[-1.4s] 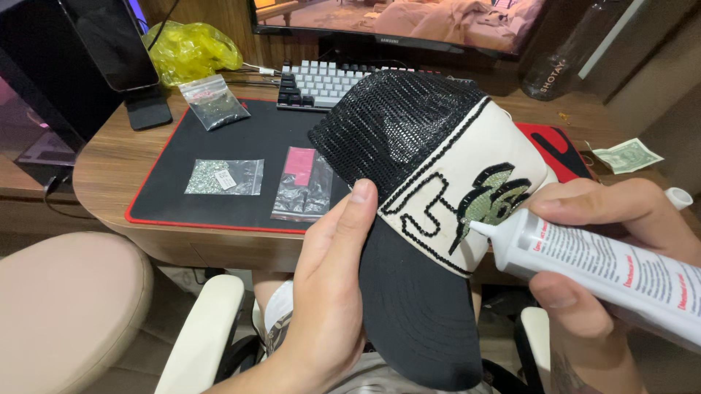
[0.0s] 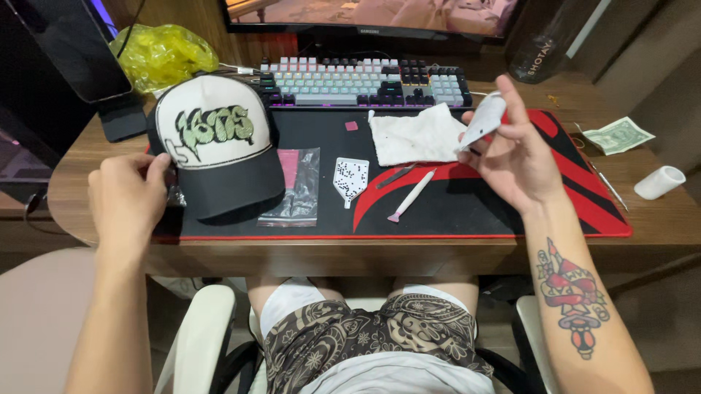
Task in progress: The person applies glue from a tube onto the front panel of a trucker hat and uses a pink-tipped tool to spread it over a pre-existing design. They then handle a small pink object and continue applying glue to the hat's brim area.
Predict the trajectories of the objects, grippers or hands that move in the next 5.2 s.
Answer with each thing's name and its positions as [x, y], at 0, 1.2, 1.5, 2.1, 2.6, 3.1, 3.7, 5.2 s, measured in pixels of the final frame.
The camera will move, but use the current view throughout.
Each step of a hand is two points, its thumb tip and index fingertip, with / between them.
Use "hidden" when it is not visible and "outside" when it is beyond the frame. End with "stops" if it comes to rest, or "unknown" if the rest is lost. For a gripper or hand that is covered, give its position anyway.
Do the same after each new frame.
white glue tube: [482, 120] [474, 160] [462, 161] [480, 151] [453, 128] [441, 129] [471, 124] [445, 133]
left hand: [162, 157]/[162, 169] [473, 177]/[461, 136] [482, 171]/[467, 130] [385, 110]/[366, 103] [393, 105]/[391, 109] [410, 117]/[410, 102] [398, 116]/[390, 106] [405, 125]/[406, 116]
right hand: [497, 131]/[499, 80] [437, 170]/[444, 177] [419, 172]/[438, 178] [453, 125]/[456, 130] [428, 140]/[435, 120] [419, 145]/[422, 122] [449, 139]/[448, 112] [419, 151]/[421, 123]

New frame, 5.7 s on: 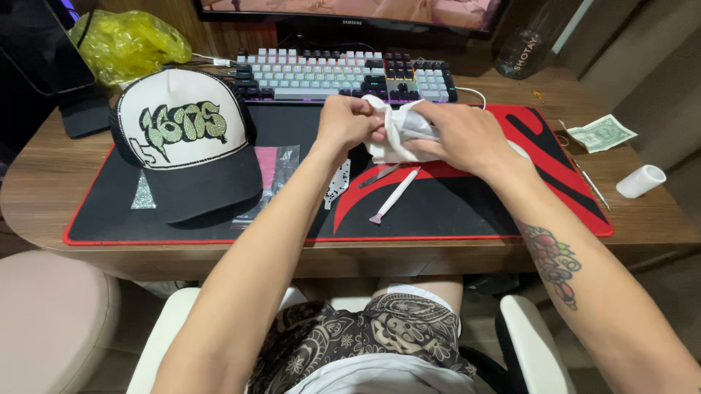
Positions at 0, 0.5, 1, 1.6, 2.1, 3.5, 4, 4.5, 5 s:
black and white trucker hat: [186, 142] [186, 142] [186, 142] [186, 142] [186, 142] [334, 125] [398, 156] [404, 173] [405, 178]
white glue tube: [433, 128] [448, 153] [432, 193] [456, 163] [498, 149] [607, 207] [631, 234] [618, 314] [628, 324]
white paper tissue: [394, 131] [390, 129] [522, 175] stops
left hand: [394, 119]/[390, 114] [362, 113]/[367, 110] [345, 148]/[354, 142] [238, 204]/[245, 199] [202, 216]/[218, 210] [330, 188]/[350, 175] [387, 207]/[400, 194] [397, 249]/[419, 230] [400, 262]/[425, 240]
right hand: [411, 147]/[411, 115] [411, 160]/[415, 138] [387, 186]/[399, 192] [426, 157]/[433, 164] [460, 138]/[467, 143] [548, 175]/[593, 79] [526, 200]/[535, 162] [487, 261]/[524, 206] [497, 278]/[533, 218]

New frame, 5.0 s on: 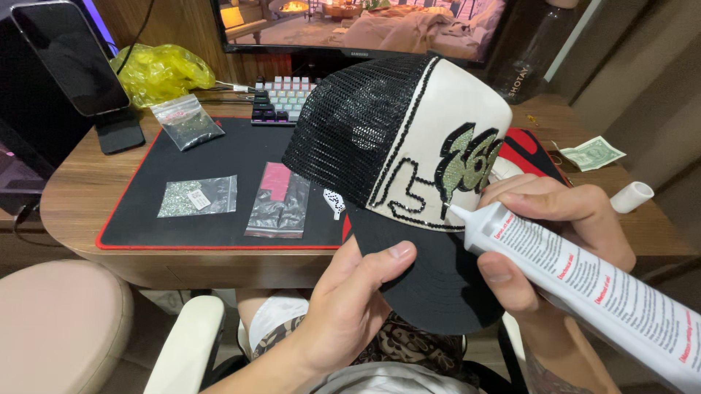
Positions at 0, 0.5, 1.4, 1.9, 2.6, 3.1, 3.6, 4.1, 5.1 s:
white glue tube: [592, 287] [584, 284] [578, 282] [580, 282] [579, 281] stops

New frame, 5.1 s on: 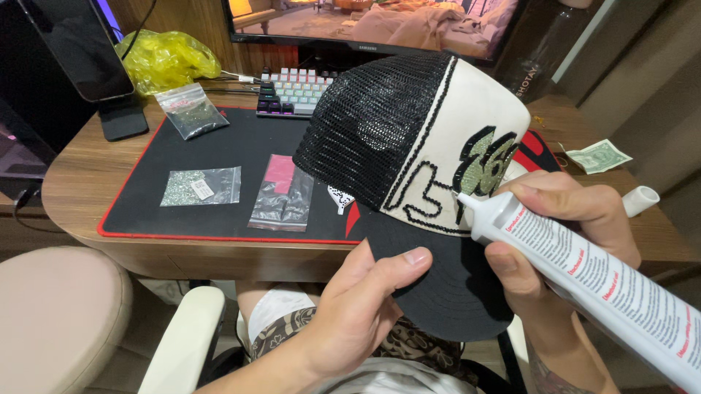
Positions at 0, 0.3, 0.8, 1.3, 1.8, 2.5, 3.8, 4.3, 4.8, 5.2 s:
right hand: [495, 245]/[528, 203] [495, 241]/[526, 202] [498, 240]/[528, 202] [499, 237]/[531, 203] [502, 233]/[531, 201] [502, 235]/[531, 206] [507, 239]/[536, 209] [508, 239]/[537, 209] stops

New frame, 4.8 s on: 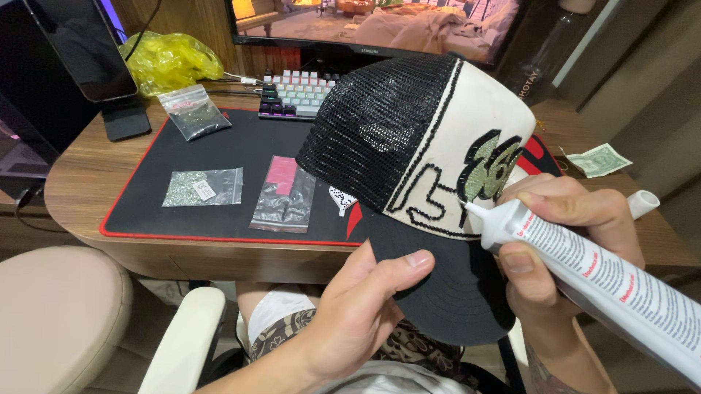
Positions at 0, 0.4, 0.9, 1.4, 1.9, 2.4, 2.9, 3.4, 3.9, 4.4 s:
black and white trucker hat: [424, 186] [423, 187] [424, 186] [423, 188] [423, 187] [424, 186] [423, 187] [422, 188] [418, 188] [392, 165]
white glue tube: [602, 278] [605, 279] [606, 280] [609, 280] [609, 284] [607, 292] [608, 293] [609, 295] [625, 302] [640, 187]
left hand: [420, 262]/[440, 248] [420, 261]/[438, 244] [419, 261]/[439, 241] [419, 260]/[438, 241] [418, 259]/[439, 241] [418, 260]/[439, 239] [418, 258]/[437, 238] [417, 258]/[437, 239] [412, 250]/[433, 227] [364, 200]/[400, 199]
right hand: [513, 242]/[541, 217] [514, 242]/[542, 216] [516, 245]/[540, 218] [514, 245]/[542, 219] [513, 248]/[542, 221] [508, 255]/[538, 222] [510, 255]/[542, 227] [509, 257]/[540, 229] [527, 275]/[544, 235] [577, 120]/[607, 100]

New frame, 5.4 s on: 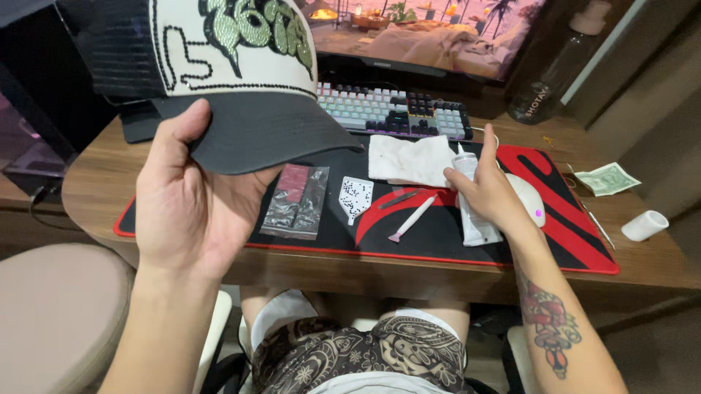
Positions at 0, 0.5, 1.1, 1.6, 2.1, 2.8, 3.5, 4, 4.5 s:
black and white trucker hat: [225, 77] [230, 77] [241, 83] [246, 86] [244, 86] [240, 86] [250, 89] [253, 90] [262, 93]
white glue tube: [473, 200] [477, 183] [475, 183] [462, 197] stops
white pen tool with pink tip: [413, 218] [413, 218] [413, 218] [413, 218] [411, 215] [404, 154] [384, 144] [382, 145] [410, 133]
left hand: [199, 110]/[244, 92] [207, 110]/[247, 97] [215, 114]/[249, 99] [220, 116]/[261, 102] [220, 114]/[256, 101] [218, 115]/[249, 108] [229, 116]/[261, 117] [230, 120]/[259, 117] [238, 125]/[270, 111]
right hand: [448, 174]/[489, 128] [453, 144]/[466, 159] [449, 148]/[464, 156] [438, 175]/[453, 155] [430, 203]/[416, 207] [373, 161]/[373, 155] [362, 170]/[357, 166] [361, 172]/[357, 168] [379, 150]/[376, 155]

